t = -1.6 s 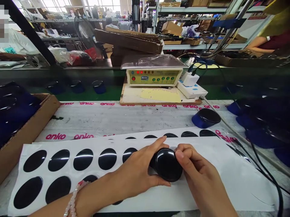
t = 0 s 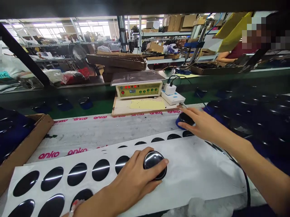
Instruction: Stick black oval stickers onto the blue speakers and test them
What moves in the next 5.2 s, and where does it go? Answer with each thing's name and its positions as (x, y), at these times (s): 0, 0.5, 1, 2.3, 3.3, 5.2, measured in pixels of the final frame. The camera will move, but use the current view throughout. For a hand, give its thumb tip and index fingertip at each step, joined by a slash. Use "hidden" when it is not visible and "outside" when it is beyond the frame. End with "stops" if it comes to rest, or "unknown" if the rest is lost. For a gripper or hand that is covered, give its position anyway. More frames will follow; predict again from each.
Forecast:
blue speaker with black top: (155, 165) (121, 130) (97, 105) (97, 105) (97, 105) hidden
blue speaker with black top: (185, 121) (184, 120) (133, 136) (154, 172) (154, 174) hidden
black oval sticker: (145, 162) (145, 162) (145, 162) (159, 173) (157, 173) hidden
left hand: (157, 183)/(170, 167) (110, 94)/(107, 90) (147, 142)/(134, 121) (160, 198)/(156, 148) (161, 196)/(159, 150) (112, 93)/(110, 89)
right hand: (180, 121)/(180, 109) (181, 120)/(176, 118) (159, 141)/(155, 130) (166, 159)/(171, 171) (159, 159)/(169, 172) (261, 100)/(257, 98)

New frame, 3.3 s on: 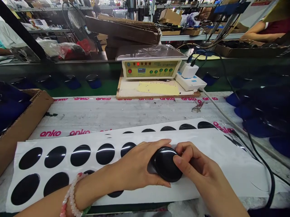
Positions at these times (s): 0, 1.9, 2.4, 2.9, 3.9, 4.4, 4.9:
blue speaker with black top: (164, 164) hidden (94, 78) stops
blue speaker with black top: hidden hidden hidden hidden (175, 113) (174, 113) (146, 111)
left hand: (173, 191)/(173, 141) (117, 69)/(114, 63) unknown
right hand: (175, 152)/(185, 166) outside (206, 73)/(208, 69) (237, 54)/(247, 46) outside/(287, 190) outside unknown

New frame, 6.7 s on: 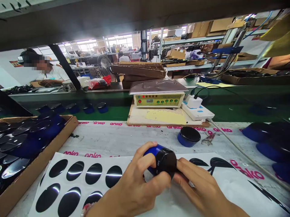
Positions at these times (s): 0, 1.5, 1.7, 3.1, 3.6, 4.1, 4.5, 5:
blue speaker with black top: (161, 161) (131, 129) stops
blue speaker with black top: (188, 137) (161, 158) (166, 161) (146, 127) stops
blue speaker with black top: hidden hidden hidden hidden hidden (266, 121) (168, 159) (166, 164)
black charging cable: (217, 164) outside (222, 167) (221, 184) (244, 185) (273, 186) outside (277, 175)
left hand: (157, 172)/(169, 174) (172, 159)/(161, 139) (186, 180)/(168, 141) (198, 130)/(197, 121) outside outside/(265, 107) (164, 145)/(167, 146) (178, 173)/(158, 144)
right hand: (175, 172)/(169, 171) (192, 165)/(182, 155) (187, 166)/(176, 160) outside unknown

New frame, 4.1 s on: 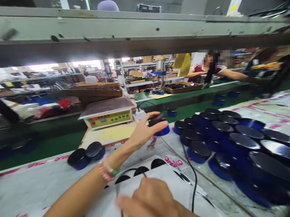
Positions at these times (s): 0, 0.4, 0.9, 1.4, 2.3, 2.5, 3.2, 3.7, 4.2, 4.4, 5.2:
blue speaker with black top: (159, 125) (109, 179) (112, 188) (115, 184) (87, 161) (116, 150) (118, 146) stops
blue speaker with black top: hidden (160, 116) (160, 116) (160, 116) (160, 116) (157, 118) (137, 127) (91, 186) (94, 186) (98, 187) (94, 181)
black charging cable: (168, 172) (175, 166) (171, 162) (169, 159) (174, 169) outside outside (162, 152) (167, 151) (168, 151) (165, 147)
left hand: (167, 123)/(161, 116) (87, 171)/(104, 168) (103, 195)/(94, 169) (95, 199)/(103, 194) (84, 173)/(74, 150) (111, 159)/(109, 138) (95, 169)/(108, 160) (89, 180)/(104, 171) (94, 180)/(100, 168) (104, 190)/(97, 168) (96, 193)/(105, 188)

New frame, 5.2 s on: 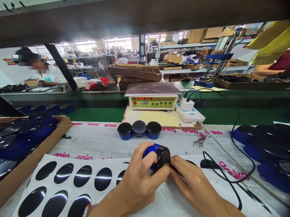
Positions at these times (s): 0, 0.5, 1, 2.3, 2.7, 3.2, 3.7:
blue speaker with black top: (157, 157) (145, 137) (134, 127) (125, 131) stops
blue speaker with black top: hidden hidden hidden (150, 157) (152, 163) (157, 159) (161, 165)
black charging cable: (242, 154) (256, 163) (263, 163) (258, 158) (251, 158) (248, 156) (243, 154)
left hand: (155, 168)/(167, 169) (152, 146)/(153, 126) (149, 136)/(150, 119) (151, 151)/(154, 140) (168, 175)/(154, 145) (155, 172)/(168, 165) (158, 176)/(172, 182)
right hand: (170, 167)/(167, 172) (184, 182)/(176, 176) (166, 205)/(171, 197) (183, 162)/(175, 162) (178, 170)/(169, 168) (173, 168)/(167, 172) (177, 171)/(167, 169)

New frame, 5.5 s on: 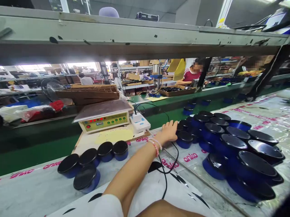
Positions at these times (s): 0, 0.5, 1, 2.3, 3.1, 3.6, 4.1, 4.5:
blue speaker with black top: hidden (98, 167) (75, 184) hidden (72, 173) (88, 172) (103, 171) hidden
blue speaker with black top: (184, 139) (184, 139) (184, 139) (184, 139) (184, 139) (184, 139) (137, 146) (114, 164)
black charging cable: hidden (155, 151) (151, 152) (144, 152) (152, 153) (158, 152) (165, 151) (149, 153)
left hand: (185, 130)/(182, 124) (106, 164)/(119, 149) (88, 159)/(105, 159) unknown

